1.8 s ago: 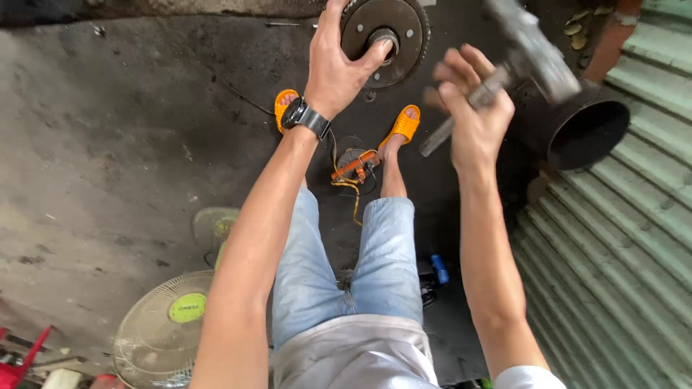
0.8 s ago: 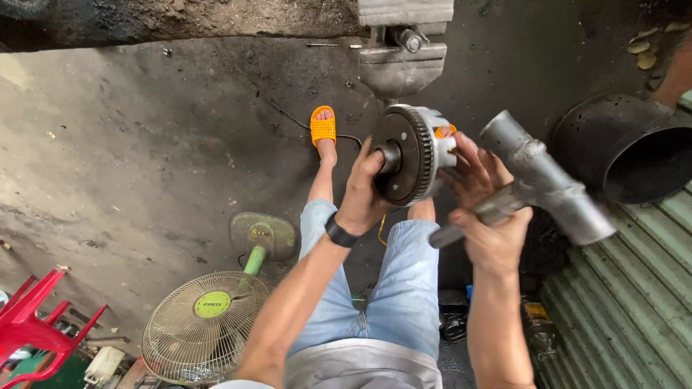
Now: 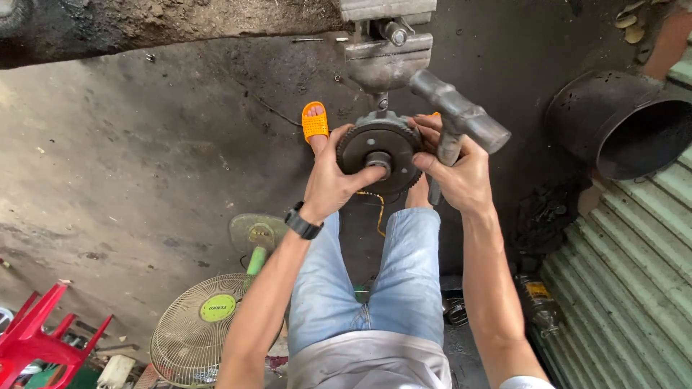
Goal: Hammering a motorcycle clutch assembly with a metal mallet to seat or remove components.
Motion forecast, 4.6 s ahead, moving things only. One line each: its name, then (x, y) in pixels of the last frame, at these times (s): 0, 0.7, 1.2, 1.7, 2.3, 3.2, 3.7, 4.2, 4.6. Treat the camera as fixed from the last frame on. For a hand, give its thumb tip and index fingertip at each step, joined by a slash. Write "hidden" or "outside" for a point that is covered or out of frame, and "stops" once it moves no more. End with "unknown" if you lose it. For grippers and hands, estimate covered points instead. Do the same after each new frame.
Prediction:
geared clutch basket: (381, 155) (378, 51) (370, 43) (378, 58) (378, 53) (377, 55) stops
metal mallet: (457, 117) (487, 27) outside (468, 16) (461, 18) (578, 140) (478, 95) (429, 71) (471, 79)
left hand: (385, 173)/(355, 124) (378, 69)/(336, 35) (368, 53)/(336, 12) (381, 70)/(346, 13) (375, 62)/(344, 12) (379, 55)/(345, 4) (379, 53)/(346, 1) (373, 53)/(344, 4) (374, 60)/(343, 11)
right hand: (407, 159)/(422, 119) (420, 51)/(427, 38) (405, 24)/(416, 18) (411, 38)/(419, 34) (426, 27)/(427, 21) (514, 155)/(501, 137) (484, 114)/(489, 122) (447, 104)/(462, 110) (461, 123)/(452, 134)

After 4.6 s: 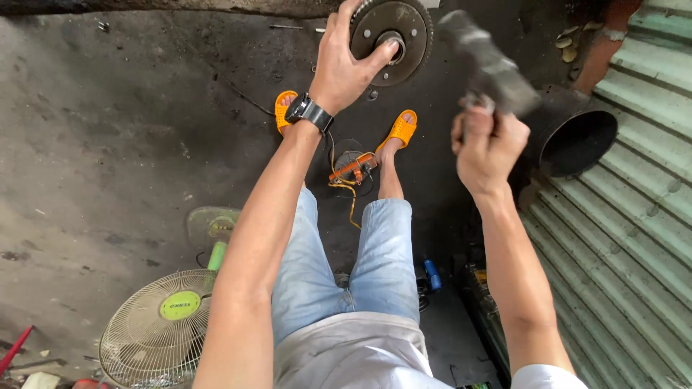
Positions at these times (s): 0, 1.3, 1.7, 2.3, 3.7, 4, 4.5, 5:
metal mallet: (489, 67) (496, 81) (467, 68) (454, 61) (498, 83) (470, 80) (468, 86) (459, 56)
right hand: (480, 105)/(463, 117) (489, 114)/(469, 118) (479, 110)/(480, 107) (457, 94)/(468, 99) (486, 111)/(482, 133) (459, 114)/(459, 113) (472, 112)/(476, 115) (459, 93)/(459, 98)

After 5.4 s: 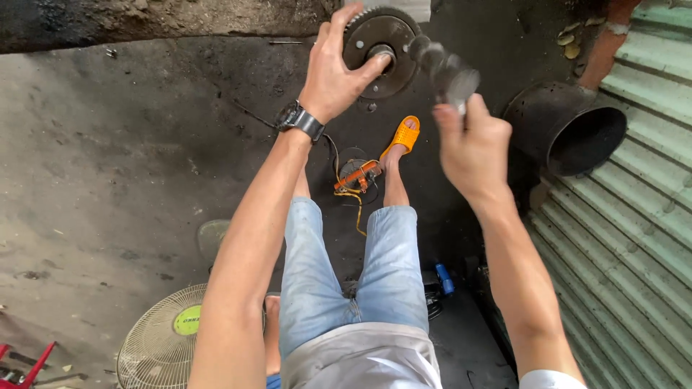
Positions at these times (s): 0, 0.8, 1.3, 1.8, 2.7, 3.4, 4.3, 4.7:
metal mallet: (446, 70) (524, 85) (489, 81) (509, 92) (500, 91) (432, 74) (448, 63) (440, 70)
right hand: (444, 108)/(450, 120) (472, 126)/(483, 138) (470, 123)/(467, 130) (488, 128)/(469, 124) (481, 134)/(475, 133) (439, 107)/(462, 120) (447, 98)/(451, 110) (438, 102)/(454, 120)

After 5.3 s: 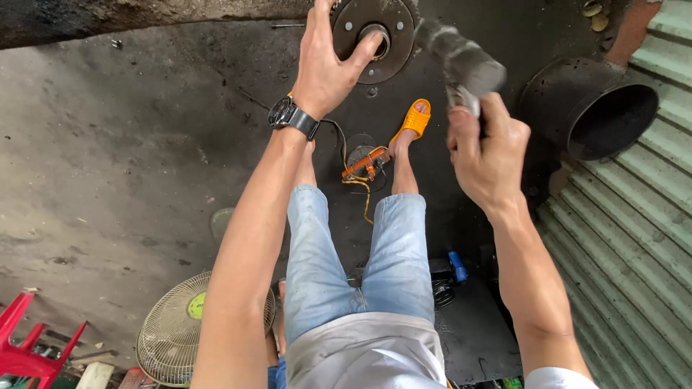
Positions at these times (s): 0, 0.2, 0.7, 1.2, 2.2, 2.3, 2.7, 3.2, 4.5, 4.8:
metal mallet: (463, 61) (466, 70) (429, 46) (462, 29) (494, 72) (494, 91) (517, 92) (493, 79) (488, 91) (525, 75)
right hand: (463, 105)/(460, 121) (458, 113)/(464, 113) (443, 89)/(444, 86) (455, 76)/(450, 92) (473, 111)/(455, 132) (466, 115)/(454, 116) (486, 123)/(464, 113) (472, 120)/(464, 120) (457, 126)/(461, 111) (485, 123)/(470, 124)

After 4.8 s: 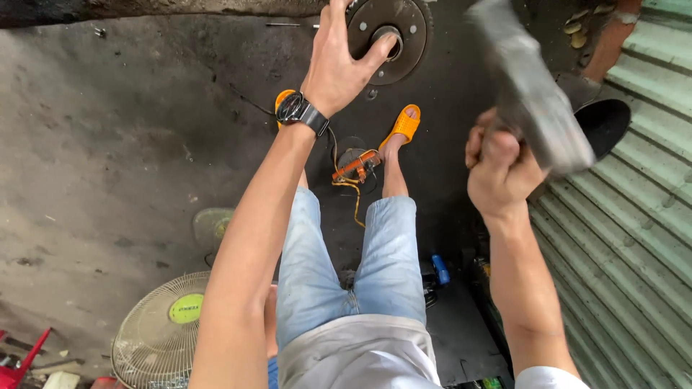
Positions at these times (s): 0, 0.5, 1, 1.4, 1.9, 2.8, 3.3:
metal mallet: (528, 86) (480, 53) (440, 52) (436, 72) (471, 67) (497, 63) (464, 75)
right hand: (489, 131)/(474, 131) (473, 98)/(462, 111) (447, 95)/(449, 107) (436, 104)/(443, 111) (474, 110)/(464, 127) (481, 104)/(469, 125) (468, 116)/(457, 130)

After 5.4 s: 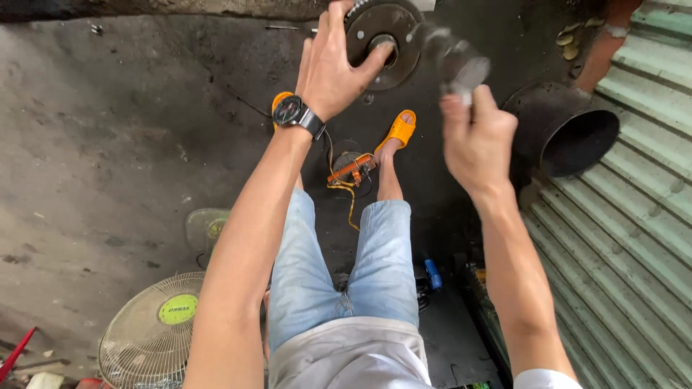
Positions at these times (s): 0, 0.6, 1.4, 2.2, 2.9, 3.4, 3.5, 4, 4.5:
metal mallet: (452, 58) (543, 86) (498, 99) (515, 105) (464, 77) (474, 79) (469, 80) (419, 62) (491, 48)
right hand: (452, 98)/(455, 110) (503, 128)/(483, 122) (468, 140)/(460, 130) (491, 134)/(468, 143) (463, 112)/(471, 135) (467, 119)/(458, 132) (464, 118)/(457, 131) (434, 100)/(456, 112) (471, 91)/(462, 113)

